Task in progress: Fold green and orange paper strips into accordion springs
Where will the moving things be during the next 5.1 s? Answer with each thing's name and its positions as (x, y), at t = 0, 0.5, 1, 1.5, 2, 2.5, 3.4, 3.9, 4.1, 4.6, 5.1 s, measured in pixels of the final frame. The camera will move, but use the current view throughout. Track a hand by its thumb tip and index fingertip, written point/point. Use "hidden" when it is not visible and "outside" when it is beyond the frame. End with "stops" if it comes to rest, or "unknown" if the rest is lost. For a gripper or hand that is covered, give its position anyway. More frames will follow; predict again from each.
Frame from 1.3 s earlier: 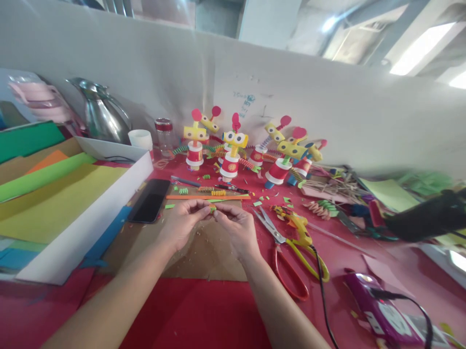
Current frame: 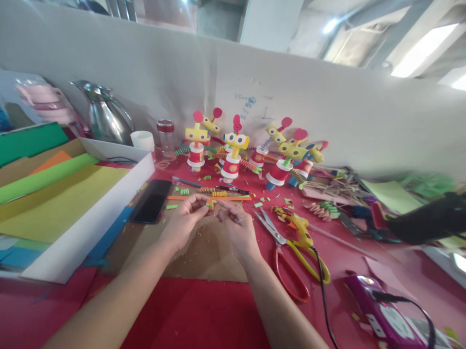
green and orange folded paper spring: (210, 205) hidden hidden hidden (201, 206) (201, 206) (213, 206) (219, 211) (218, 210) (212, 213) (208, 210)
left hand: (210, 206)/(208, 200) (200, 212)/(207, 206) (194, 211)/(203, 212) (197, 212)/(203, 214) (190, 211)/(196, 200) (199, 213)/(204, 198) (211, 210)/(214, 192) (214, 214)/(215, 197) (216, 219)/(217, 204) (214, 219)/(214, 210) (207, 214)/(207, 210)
right hand: (221, 212)/(218, 199) (231, 211)/(226, 202) (227, 216)/(221, 207) (222, 216)/(216, 212) (224, 217)/(217, 211) (222, 217)/(215, 211) (215, 216)/(216, 196) (225, 206)/(223, 199) (224, 206)/(223, 200) (221, 210)/(220, 208) (223, 209)/(222, 207)

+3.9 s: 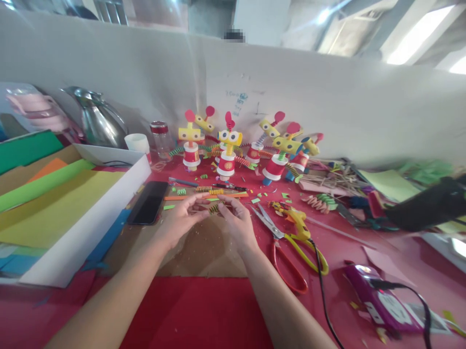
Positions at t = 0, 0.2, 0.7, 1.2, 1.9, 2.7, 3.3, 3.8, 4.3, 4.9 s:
green and orange folded paper spring: (213, 208) (212, 208) (207, 211) (203, 208) (203, 191) (199, 194) stops
orange paper strip: (206, 197) (206, 197) (206, 197) (206, 197) (206, 197) (226, 201) (224, 173) (196, 159) (211, 161) (208, 166)
green paper strip: (205, 201) (205, 201) (205, 201) (205, 201) (205, 201) (222, 207) (234, 173) (206, 160) (220, 164) (213, 171)
left hand: (210, 212)/(210, 195) (211, 217)/(212, 202) (210, 216)/(210, 208) (203, 212)/(203, 208) (200, 193)/(196, 184) (195, 210)/(202, 208) (223, 220)/(225, 221) (211, 223)/(218, 221) (210, 222)/(214, 225) (206, 219)/(207, 222)
right hand: (220, 204)/(218, 197) (219, 203)/(218, 198) (216, 207)/(216, 205) (219, 207)/(218, 204) (214, 220)/(211, 211) (215, 217)/(215, 223) (223, 200)/(223, 212) (209, 210)/(208, 219) (210, 212)/(211, 221) (212, 215)/(208, 221)

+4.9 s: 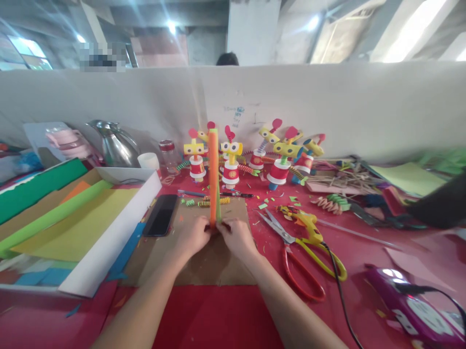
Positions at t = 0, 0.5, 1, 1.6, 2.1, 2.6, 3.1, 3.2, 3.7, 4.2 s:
orange paper strip: (213, 177) (213, 174) (175, 189) (178, 190) (169, 189) (171, 196) (167, 198) (168, 199) (162, 205) (154, 180)
green paper strip: (218, 181) (222, 175) (259, 172) (257, 175) (252, 169) (238, 166) (241, 162) (240, 164) (231, 161) (198, 174)
left hand: (214, 228)/(216, 231) (216, 229)/(218, 233) (218, 215)/(215, 214) (221, 216)/(217, 213) (220, 214)/(217, 211) (221, 215)/(220, 214) (221, 217)/(220, 214) (221, 217)/(220, 214) (217, 209)/(216, 210) (208, 206)/(209, 201)
right hand: (220, 224)/(216, 230) (224, 226)/(219, 228) (223, 213)/(222, 220) (223, 212)/(220, 216) (222, 217)/(216, 213) (225, 217)/(215, 209) (225, 217)/(216, 211) (225, 216)/(216, 209) (223, 218)/(215, 209) (222, 219)/(217, 227)

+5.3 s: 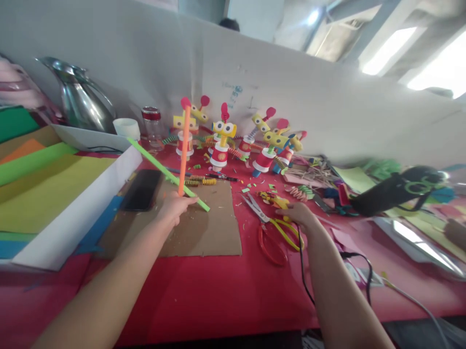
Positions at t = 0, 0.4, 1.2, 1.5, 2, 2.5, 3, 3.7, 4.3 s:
orange paper strip: (184, 152) (191, 154) (193, 158) (193, 158) (194, 157) (194, 157) (184, 143) (208, 142) (161, 134)
green paper strip: (168, 174) (173, 175) (174, 176) (174, 174) (175, 174) (176, 174) (182, 172) (197, 162) (271, 166)
yellow hot glue gun: (281, 204) (247, 200) (236, 205) (232, 205) (232, 205) (233, 203) (281, 198) (283, 205) (283, 205)
left hand: (199, 197)/(192, 198) (198, 199)/(194, 199) (198, 200)/(192, 199) (198, 200)/(191, 200) (197, 199)/(192, 199) (198, 200)/(191, 200) (199, 189)/(192, 191) (213, 197)/(206, 201) (194, 173)/(201, 175)
right hand: (275, 208)/(282, 211) (245, 212)/(249, 217) (233, 214)/(234, 214) (231, 214)/(233, 216) (230, 216)/(234, 216) (233, 213)/(236, 214) (275, 199)/(276, 208) (216, 203)/(214, 209) (236, 188)/(234, 194)

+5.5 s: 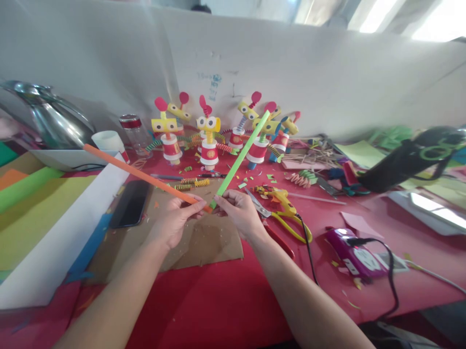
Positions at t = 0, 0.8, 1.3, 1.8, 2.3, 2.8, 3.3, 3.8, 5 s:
orange paper strip: (147, 177) (141, 177) (142, 180) (147, 187) (144, 189) (137, 193) (137, 195) (131, 198) (232, 113)
green paper strip: (240, 160) (238, 151) (232, 151) (226, 156) (224, 156) (225, 143) (214, 277) (205, 278) (134, 204)
left hand: (207, 202)/(202, 201) (206, 200)/(202, 201) (207, 203)/(206, 201) (207, 202)/(209, 202) (208, 205)/(208, 206) (207, 204)/(205, 205) (205, 204)/(205, 205) (207, 204)/(206, 203) (209, 203)/(211, 193)
right hand: (213, 196)/(216, 203) (210, 202)/(211, 201) (211, 203)/(211, 200) (211, 204)/(210, 201) (211, 206)/(209, 205) (208, 206)/(209, 205) (210, 206)/(208, 204) (206, 204)/(209, 202) (217, 194)/(220, 194)

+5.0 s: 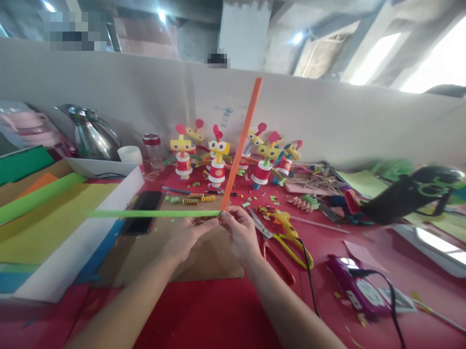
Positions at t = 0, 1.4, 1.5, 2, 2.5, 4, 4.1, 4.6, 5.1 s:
orange paper strip: (242, 143) (238, 163) (238, 158) (203, 292) (197, 290) (129, 237) (129, 226) (156, 204) (159, 204)
green paper strip: (153, 213) (168, 202) (163, 201) (157, 196) (164, 202) (207, 148) (219, 143) (227, 170) (226, 177)
left hand: (217, 218)/(219, 209) (212, 218)/(211, 218) (212, 220)/(210, 219) (213, 222)/(211, 224) (212, 218)/(212, 222) (211, 215)/(215, 215) stops
right hand: (224, 211)/(227, 211) (215, 220)/(214, 217) (214, 220)/(213, 218) (214, 219)/(213, 220) (215, 219)/(212, 218) (219, 214)/(217, 211) (218, 215)/(215, 213) (216, 217)/(217, 217) (217, 218)/(217, 217)

